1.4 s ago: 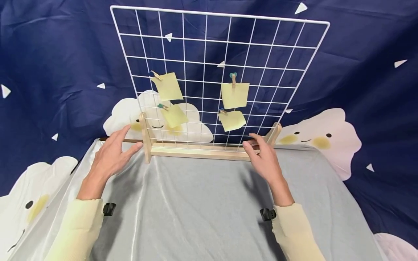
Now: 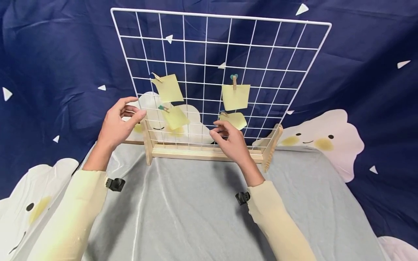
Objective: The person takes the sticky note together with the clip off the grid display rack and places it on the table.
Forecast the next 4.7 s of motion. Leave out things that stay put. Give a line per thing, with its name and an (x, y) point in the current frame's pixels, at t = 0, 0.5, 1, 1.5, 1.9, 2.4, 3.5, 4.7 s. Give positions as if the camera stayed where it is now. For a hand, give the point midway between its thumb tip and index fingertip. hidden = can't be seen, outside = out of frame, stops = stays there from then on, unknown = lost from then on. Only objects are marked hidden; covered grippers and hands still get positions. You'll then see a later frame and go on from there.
yellow sticky note: (168, 88) (168, 88) (168, 88) (168, 88) (168, 88) (168, 88) (170, 90) (221, 105)
wooden clip with blue heart: (157, 77) (157, 77) (157, 77) (157, 77) (157, 77) (157, 77) (154, 76) (128, 106)
left hand: (147, 105) (148, 89) (152, 82) (156, 75) (159, 75) (160, 74) (157, 73) (130, 103)
right hand: (217, 127) (208, 122) (202, 116) (194, 108) (190, 103) (186, 102) (188, 102) (238, 117)

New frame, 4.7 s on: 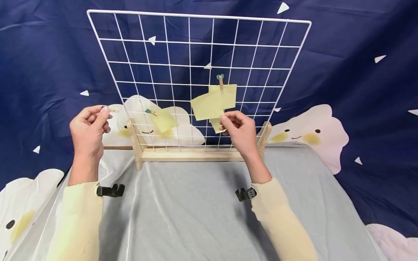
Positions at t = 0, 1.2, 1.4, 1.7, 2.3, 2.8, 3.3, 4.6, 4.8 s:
yellow sticky note: (208, 106) (265, 120) (271, 123) (277, 129) (280, 138) (284, 145) (286, 153) (283, 166) (284, 167)
wooden clip with blue heart: (112, 110) (99, 147) (99, 151) (101, 156) (105, 165) (108, 170) (109, 171) (111, 176) (111, 176)
left hand: (113, 108) (101, 145) (102, 149) (104, 154) (108, 163) (111, 168) (111, 170) (114, 176) (114, 177)
right hand: (226, 117) (277, 135) (283, 137) (289, 143) (291, 151) (294, 158) (296, 164) (296, 176) (297, 176)

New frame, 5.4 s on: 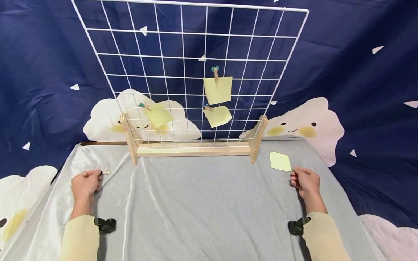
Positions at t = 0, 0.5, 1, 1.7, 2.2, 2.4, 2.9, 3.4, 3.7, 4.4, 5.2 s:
left hand: (107, 172) (103, 171) (98, 162) (112, 139) (132, 127) (136, 123) (151, 113) (165, 108) (176, 104) (197, 95) (215, 82)
right hand: (298, 169) (294, 160) (282, 149) (265, 137) (252, 127) (248, 122) (241, 112) (237, 107) (234, 105) stops

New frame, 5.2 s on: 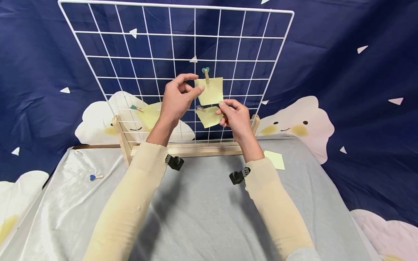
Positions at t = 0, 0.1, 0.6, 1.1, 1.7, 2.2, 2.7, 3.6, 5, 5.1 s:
yellow sticky note: (210, 91) (210, 91) (211, 91) (212, 92) (211, 92) (213, 97) (218, 102) (229, 106) (250, 121) (251, 122)
wooden clip with teal heart: (206, 75) (206, 75) (206, 75) (206, 73) (205, 74) (205, 77) (195, 76) (174, 95) (130, 130) (128, 131)
left hand: (206, 83) (207, 81) (212, 72) (213, 70) (212, 72) (210, 72) (197, 73) (176, 92) (134, 128) (131, 129)
right hand: (224, 103) (224, 103) (222, 103) (223, 103) (223, 103) (225, 109) (231, 113) (243, 117) (262, 133) (263, 133)

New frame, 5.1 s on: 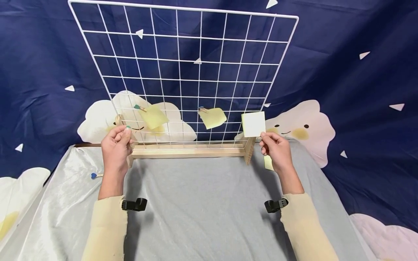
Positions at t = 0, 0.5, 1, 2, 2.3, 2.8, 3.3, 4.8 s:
yellow sticky note: (253, 124) (255, 132) (257, 139) (260, 152) (256, 157) (253, 165) (252, 169) (252, 171)
wooden clip with teal heart: (131, 130) (122, 138) (114, 146) (104, 162) (103, 163) (107, 172) (108, 176) (106, 176)
left hand: (135, 128) (125, 135) (117, 144) (106, 160) (105, 162) (109, 169) (111, 174) (106, 161)
right hand: (265, 135) (267, 142) (268, 148) (271, 162) (269, 165) (266, 172) (264, 178) (256, 164)

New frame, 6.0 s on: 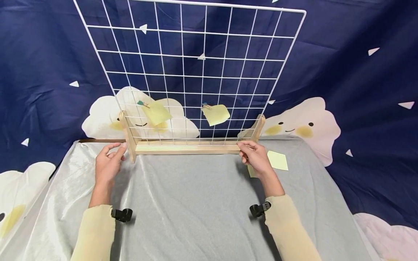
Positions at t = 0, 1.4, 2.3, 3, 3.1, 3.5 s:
left hand: (129, 144) (136, 119) (145, 106) (149, 100) stops
right hand: (242, 144) (210, 134) (192, 124) (180, 119) (179, 119) (175, 119)

